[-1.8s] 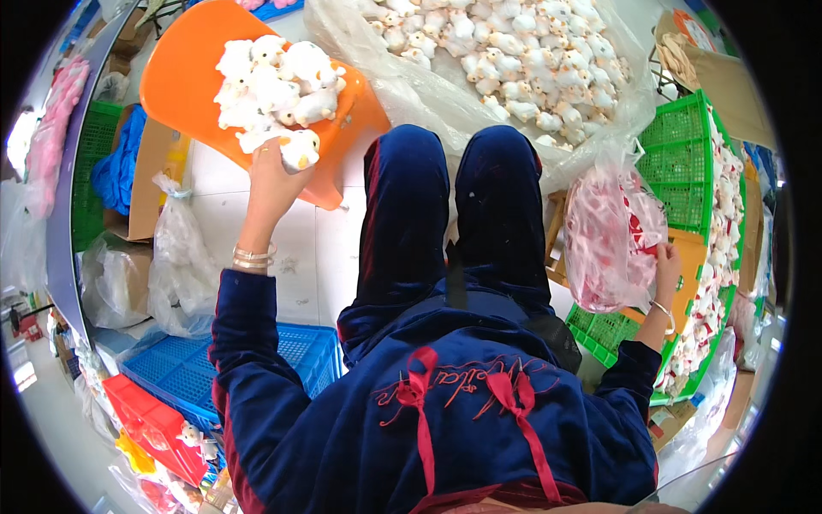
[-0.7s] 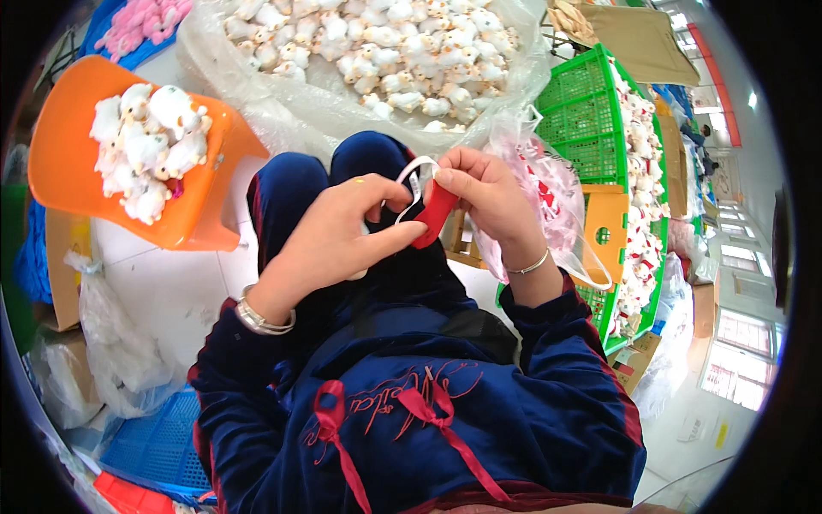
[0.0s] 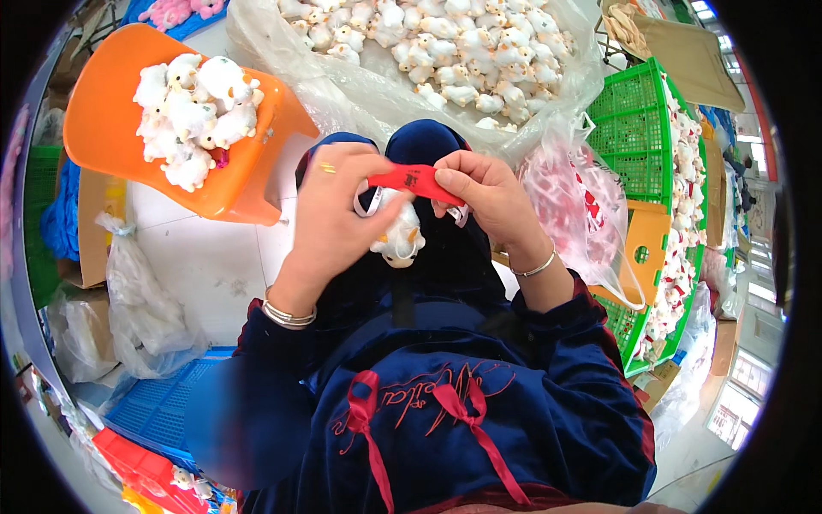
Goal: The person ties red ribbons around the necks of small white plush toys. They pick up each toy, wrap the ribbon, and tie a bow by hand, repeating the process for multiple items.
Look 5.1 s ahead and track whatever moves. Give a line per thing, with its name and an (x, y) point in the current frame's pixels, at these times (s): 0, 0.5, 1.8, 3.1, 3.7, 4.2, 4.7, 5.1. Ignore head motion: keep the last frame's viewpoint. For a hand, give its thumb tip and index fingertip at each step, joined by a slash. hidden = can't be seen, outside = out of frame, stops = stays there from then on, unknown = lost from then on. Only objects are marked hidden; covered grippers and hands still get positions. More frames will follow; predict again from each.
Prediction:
small white plush toy: (399, 234) (398, 227) (408, 232) (394, 208) (399, 209) stops
red ribbon scarf with white ties: (415, 181) (419, 181) (431, 193) (361, 210) (424, 205) (416, 194) (401, 197) (402, 199)
left hand: (403, 187)/(386, 168) (388, 183)/(399, 179) (411, 257)/(410, 212) (382, 212)/(362, 217) (390, 212)/(372, 212) (396, 201)/(389, 197) (393, 203)/(386, 199) (398, 196)/(395, 196)
right hand: (437, 171)/(430, 180) (433, 150)/(438, 147) (426, 212)/(409, 184) (415, 204)/(420, 203) (420, 206)/(426, 205) (416, 192)/(418, 188) (406, 200)/(405, 196) (411, 206)/(410, 200)

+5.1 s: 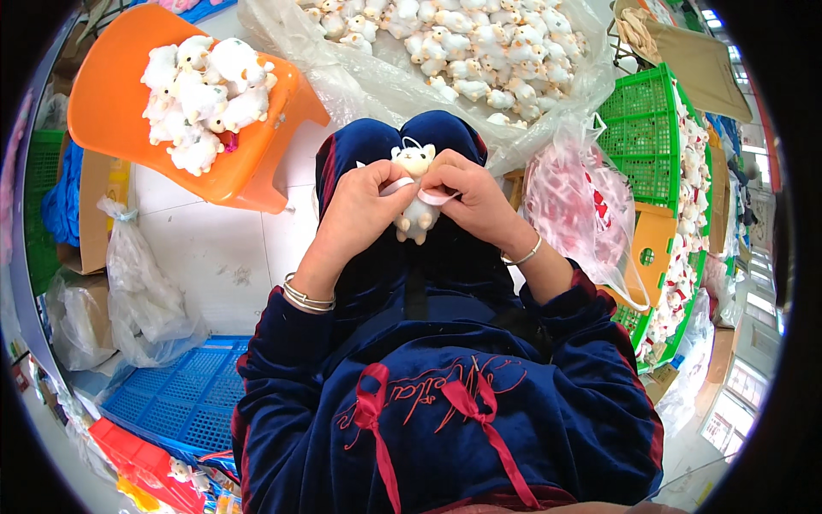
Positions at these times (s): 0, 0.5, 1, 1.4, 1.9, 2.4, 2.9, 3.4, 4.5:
small white plush toy: (415, 195) (414, 211) (436, 202) (440, 206) (437, 199) (437, 202) (430, 203) (433, 213) (418, 203)
red ribbon scarf with white ties: (417, 190) (426, 186) (439, 181) (431, 156) (439, 172) (436, 177) (435, 176) (429, 189) (414, 201)
left hand: (414, 187)/(410, 187) (426, 172)/(434, 170) (435, 191)/(435, 178) (445, 179)/(439, 172) (434, 178)/(434, 168) (432, 181)/(432, 170) (428, 171)/(431, 167) (437, 190)/(441, 182) (395, 213)/(395, 210)
right hand: (426, 198)/(425, 191) (423, 202)/(423, 195) (449, 179)/(448, 181) (441, 170)/(438, 165) (467, 149)/(459, 141) (446, 186)/(448, 194) (436, 190)/(438, 185) (434, 190)/(432, 178) (433, 173)/(447, 190)

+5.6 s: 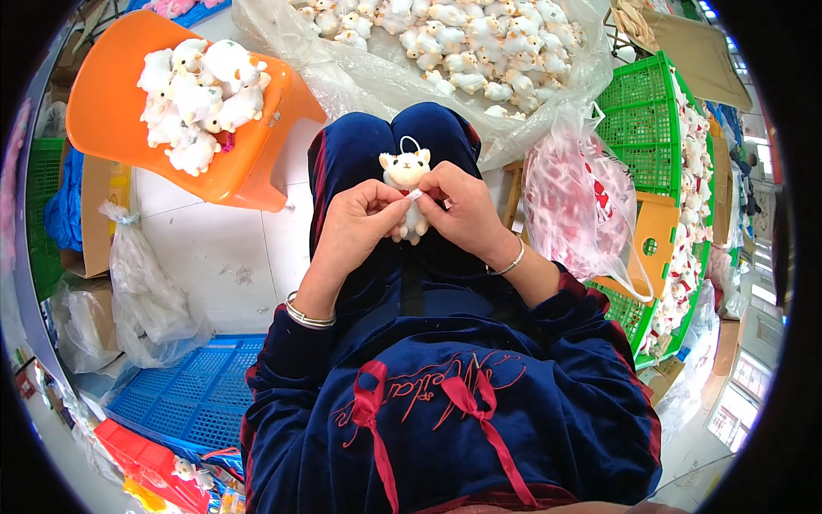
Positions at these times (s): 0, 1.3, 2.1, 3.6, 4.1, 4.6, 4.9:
small white plush toy: (408, 195) (421, 197) (421, 198) (427, 193) stops
red ribbon scarf with white ties: (414, 195) (428, 190) (431, 187) (438, 190) (440, 189) (441, 193) (442, 197)
left hand: (406, 202)/(405, 204) (424, 200)/(429, 190) (427, 193)/(431, 188) (426, 195)/(426, 196) (427, 196)/(428, 194) (434, 199)/(435, 196) (432, 205)/(433, 202)
right hand: (417, 199)/(424, 190) (437, 196)/(441, 193) (436, 187)/(440, 189) (439, 229)/(443, 223) (459, 209)/(457, 207) (443, 189)/(442, 187) (444, 188)/(445, 184)

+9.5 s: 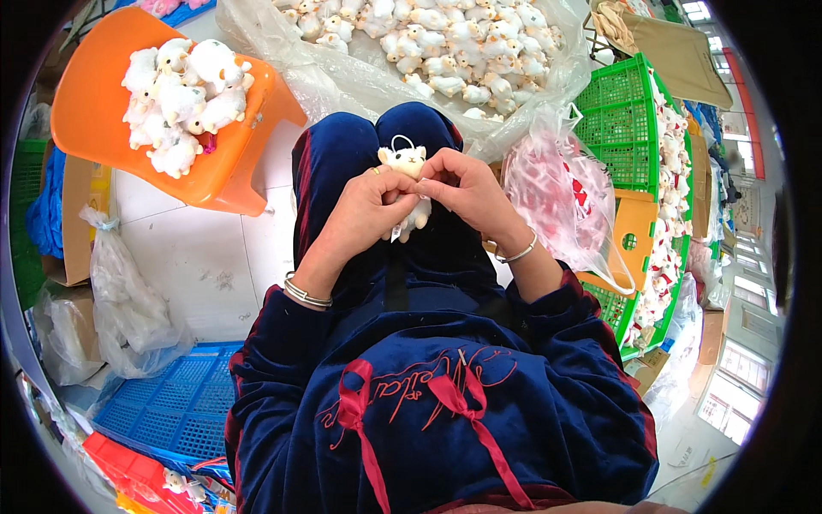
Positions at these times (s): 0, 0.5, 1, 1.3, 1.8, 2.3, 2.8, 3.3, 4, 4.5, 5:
left hand: (417, 198)/(414, 195) (419, 200)/(412, 196) (418, 193)/(415, 195) (418, 191)/(415, 194) (417, 195)/(415, 195) (414, 191)/(410, 195) (415, 195)/(410, 195) (415, 193)/(410, 194) (417, 199)/(408, 194) (408, 190)/(398, 186) (410, 194)/(404, 190)
right hand: (420, 187)/(424, 184) (425, 178)/(430, 178) (422, 192)/(421, 189) (424, 200)/(424, 195) (423, 200)/(430, 195) (431, 205)/(427, 197) (446, 172)/(451, 169) (422, 199)/(423, 195) (421, 183)/(421, 196) (416, 190)/(417, 185) (421, 195)/(423, 189)

